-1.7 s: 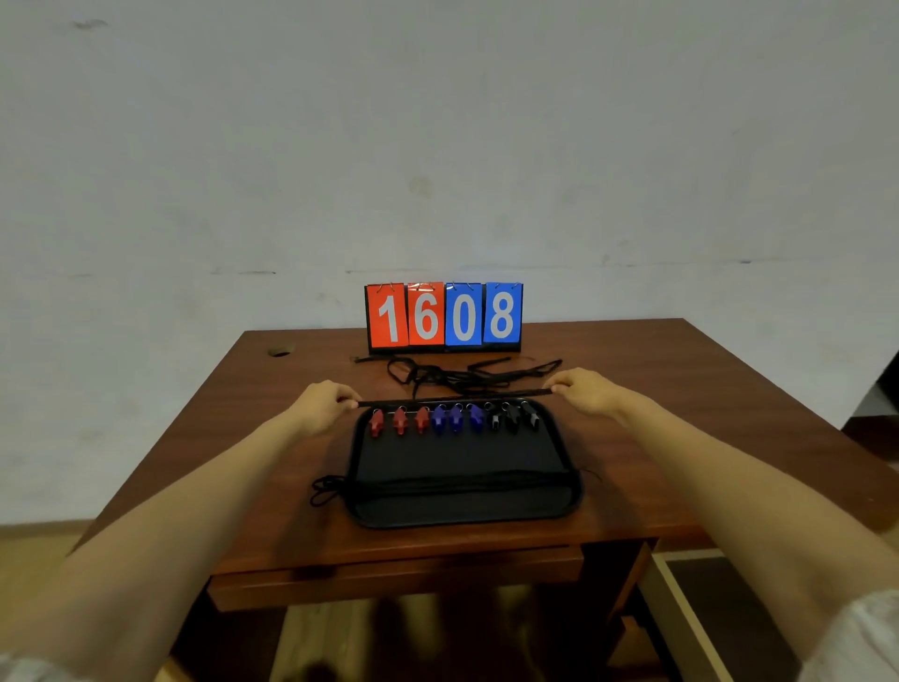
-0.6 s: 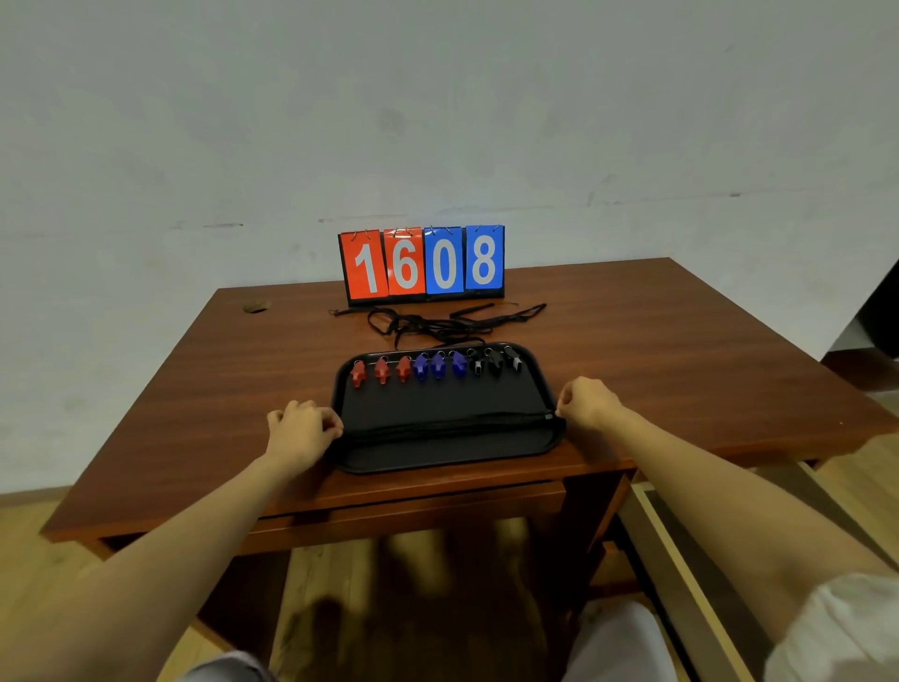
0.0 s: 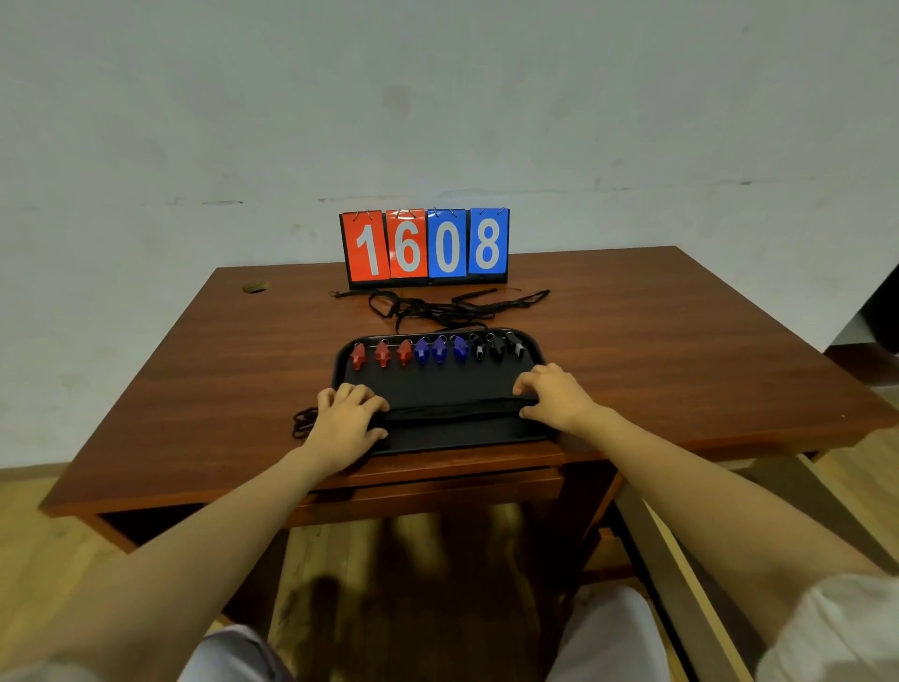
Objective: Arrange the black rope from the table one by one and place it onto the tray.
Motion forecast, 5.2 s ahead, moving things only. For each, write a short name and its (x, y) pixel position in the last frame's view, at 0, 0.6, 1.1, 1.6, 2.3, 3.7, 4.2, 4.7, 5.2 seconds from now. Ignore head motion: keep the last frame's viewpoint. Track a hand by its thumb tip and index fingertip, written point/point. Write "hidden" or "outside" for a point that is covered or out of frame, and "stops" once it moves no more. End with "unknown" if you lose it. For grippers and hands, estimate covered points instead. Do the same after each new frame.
black rope lanyard: hidden hidden (450, 325) (447, 271) (458, 142) (441, 370) (447, 407) stops
left hand: (386, 426)/(387, 401) (425, 320)/(424, 320) (433, 321)/(434, 326) (457, 262)/(458, 267) (371, 162)/(377, 172) (328, 370)/(333, 378) (338, 402)/(336, 409) (361, 416)/(357, 401) (380, 419)/(380, 407)
right hand: (519, 410)/(517, 391) (477, 309)/(484, 310) (475, 325)/(489, 328) (458, 246)/(457, 256) (561, 101)/(554, 108) (562, 347)/(570, 364) (559, 392)/(569, 398) (548, 397)/(555, 396) (531, 405)/(530, 398)

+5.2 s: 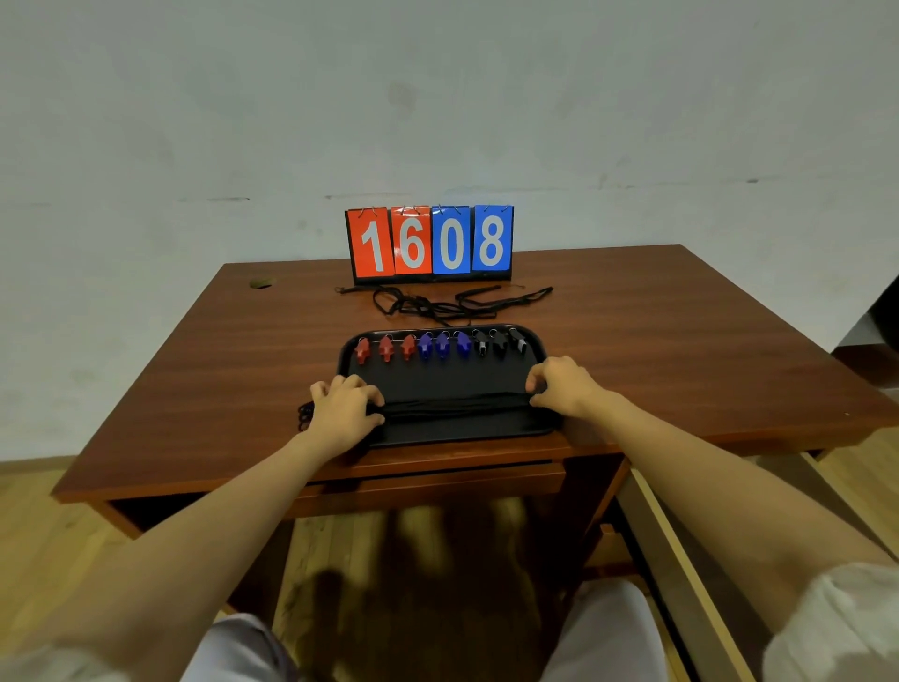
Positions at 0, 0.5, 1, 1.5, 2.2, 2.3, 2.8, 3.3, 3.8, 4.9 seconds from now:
black rope lanyard: (496, 304) (496, 304) (480, 296) (485, 306) (458, 133) (451, 115) (414, 130) (429, 254) (445, 365) (450, 403)
left hand: (383, 411)/(383, 399) (437, 316)/(435, 314) (463, 288)/(462, 282) (457, 299)/(457, 293) (402, 147)/(403, 160) (380, 120)/(382, 132) (306, 129)/(313, 141) (323, 267)/(319, 278) (335, 366)/(336, 372) (344, 416)/(345, 413)
right hand: (532, 399)/(531, 393) (500, 315)/(497, 308) (501, 289)/(491, 279) (509, 299)/(505, 294) (550, 111)/(542, 117) (558, 99)/(544, 101) (522, 116)/(545, 138) (553, 228)/(556, 236) (562, 348)/(566, 357) (564, 403)/(570, 400)

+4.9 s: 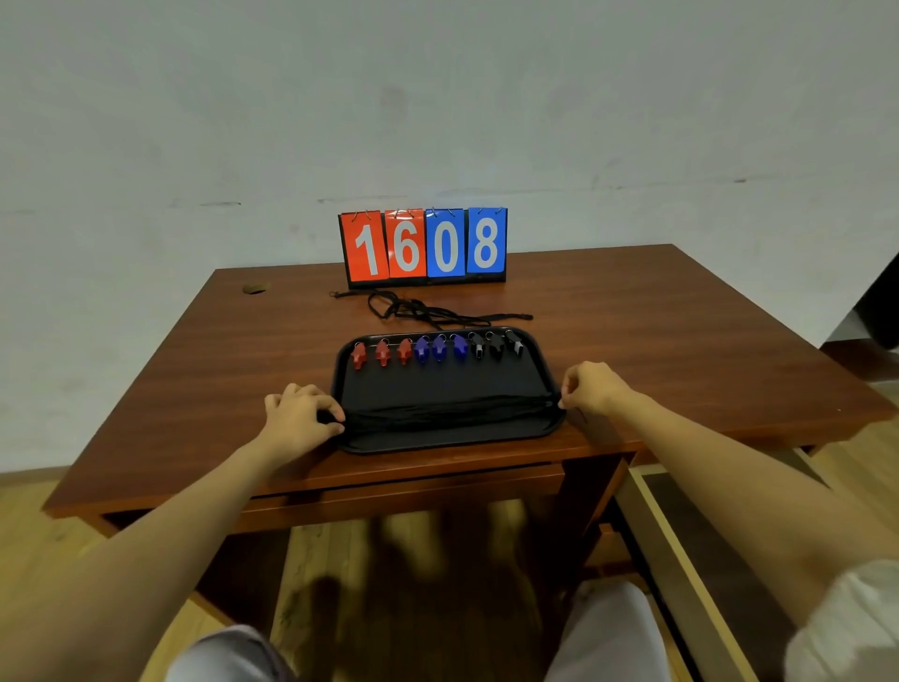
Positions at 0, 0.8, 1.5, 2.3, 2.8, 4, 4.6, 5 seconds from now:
black rope lanyard: hidden hidden (403, 306) (424, 276) (432, 155) (424, 166) (429, 172) (435, 207)
black rope lanyard: hidden hidden hidden hidden (405, 235) (387, 226) (359, 251) (368, 260)
left hand: (342, 422)/(343, 420) (404, 394)/(401, 382) (381, 305)/(389, 289) (413, 280)/(405, 264) (422, 170)/(425, 182) (408, 147)/(411, 151) (386, 209)/(381, 222) (339, 217)/(344, 234)
right hand: (562, 405)/(568, 402) (497, 395)/(496, 382) (420, 291)/(425, 289) (445, 240)/(441, 239) (488, 86)/(485, 92) (412, 172)/(429, 149) (478, 142)/(473, 161) (511, 198)/(511, 212)

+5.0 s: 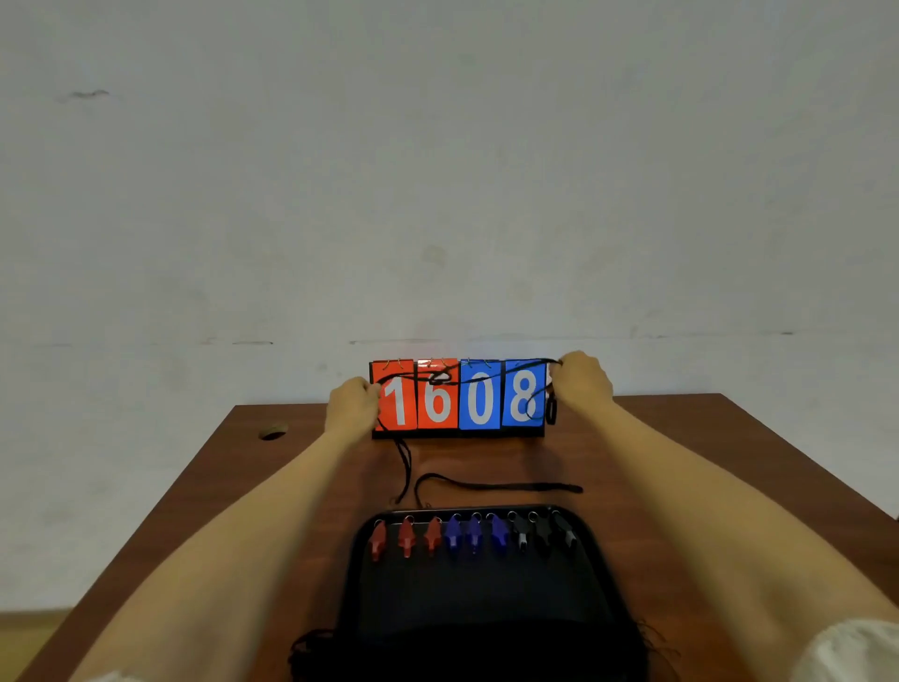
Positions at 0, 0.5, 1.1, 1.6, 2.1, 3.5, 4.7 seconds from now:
black rope lanyard: (478, 377) (511, 423) (483, 430) (483, 507) (490, 586) (496, 642) hidden
black rope lanyard: (403, 450) (353, 479) stops
left hand: (372, 384)/(376, 401) (438, 438)/(426, 410) (444, 404)/(445, 405) (383, 509)/(380, 509) (351, 584)/(360, 559) (402, 659)/(408, 619) (383, 493)/(375, 491)
right hand: (561, 369)/(563, 386) (534, 388)/(535, 405) (533, 394)/(543, 405) (604, 483)/(605, 493) (650, 590)/(652, 607) (610, 649)/(607, 634) (407, 490)/(420, 494)

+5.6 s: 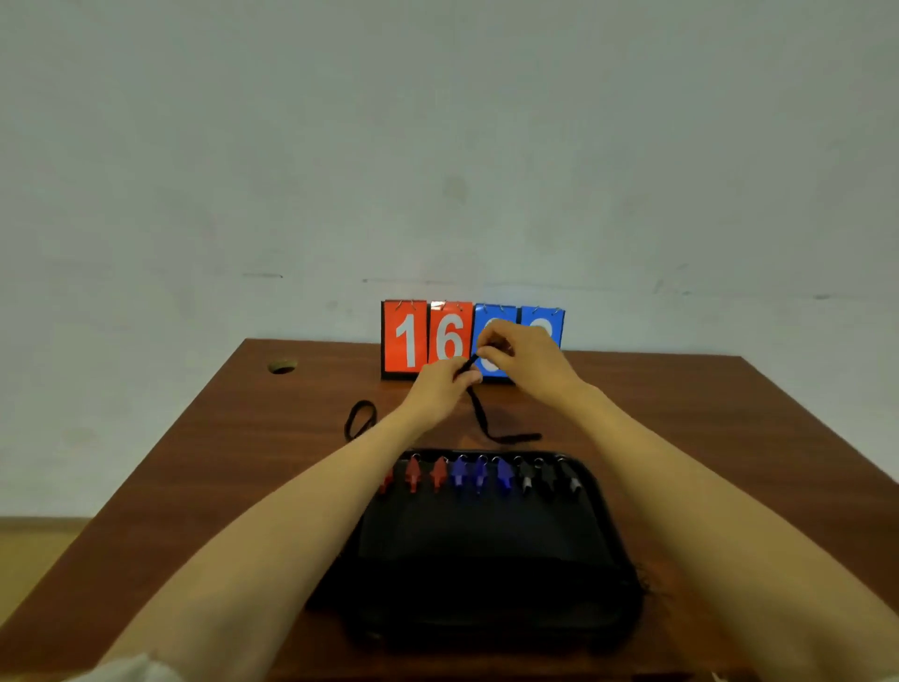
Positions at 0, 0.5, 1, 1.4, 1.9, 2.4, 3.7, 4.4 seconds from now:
black rope lanyard: (480, 413) (501, 257) (483, 331) (479, 431) (489, 528) (493, 574) hidden hidden
left hand: (477, 371)/(477, 376) (441, 266)/(441, 266) (353, 339)/(363, 339) (351, 434)/(350, 438) (360, 521)/(357, 525) (362, 562)/(363, 566) (412, 518)/(407, 510) (361, 440)/(372, 436)
right hand: (481, 347)/(478, 348) (617, 230)/(618, 235) (636, 321)/(635, 329) (636, 418)/(634, 429) (649, 533)/(649, 550) (644, 575)/(657, 588) (511, 523)/(510, 506) (406, 427)/(394, 418)

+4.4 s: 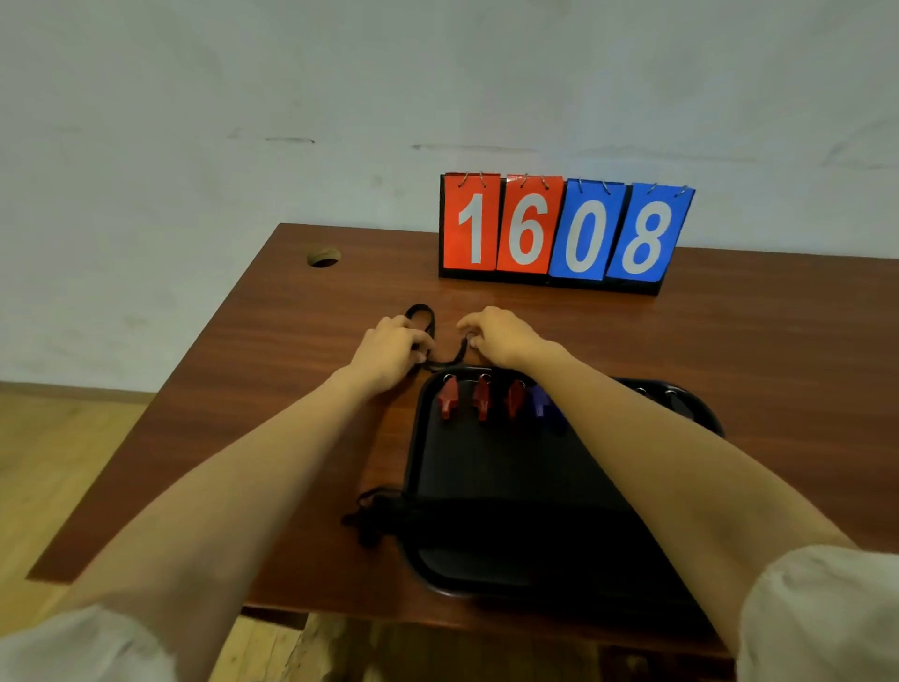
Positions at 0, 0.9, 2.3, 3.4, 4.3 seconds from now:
black rope lanyard: (426, 337) (439, 287) (606, 394) (596, 542) hidden
left hand: (419, 352)/(432, 347) (451, 297)/(444, 304) (432, 380)/(412, 387) (418, 494)/(421, 502) (550, 614)/(534, 586)
right hand: (474, 339)/(458, 326) (535, 236)/(535, 237) (827, 381)/(803, 387) (798, 553)/(789, 561) (743, 505)/(731, 479)

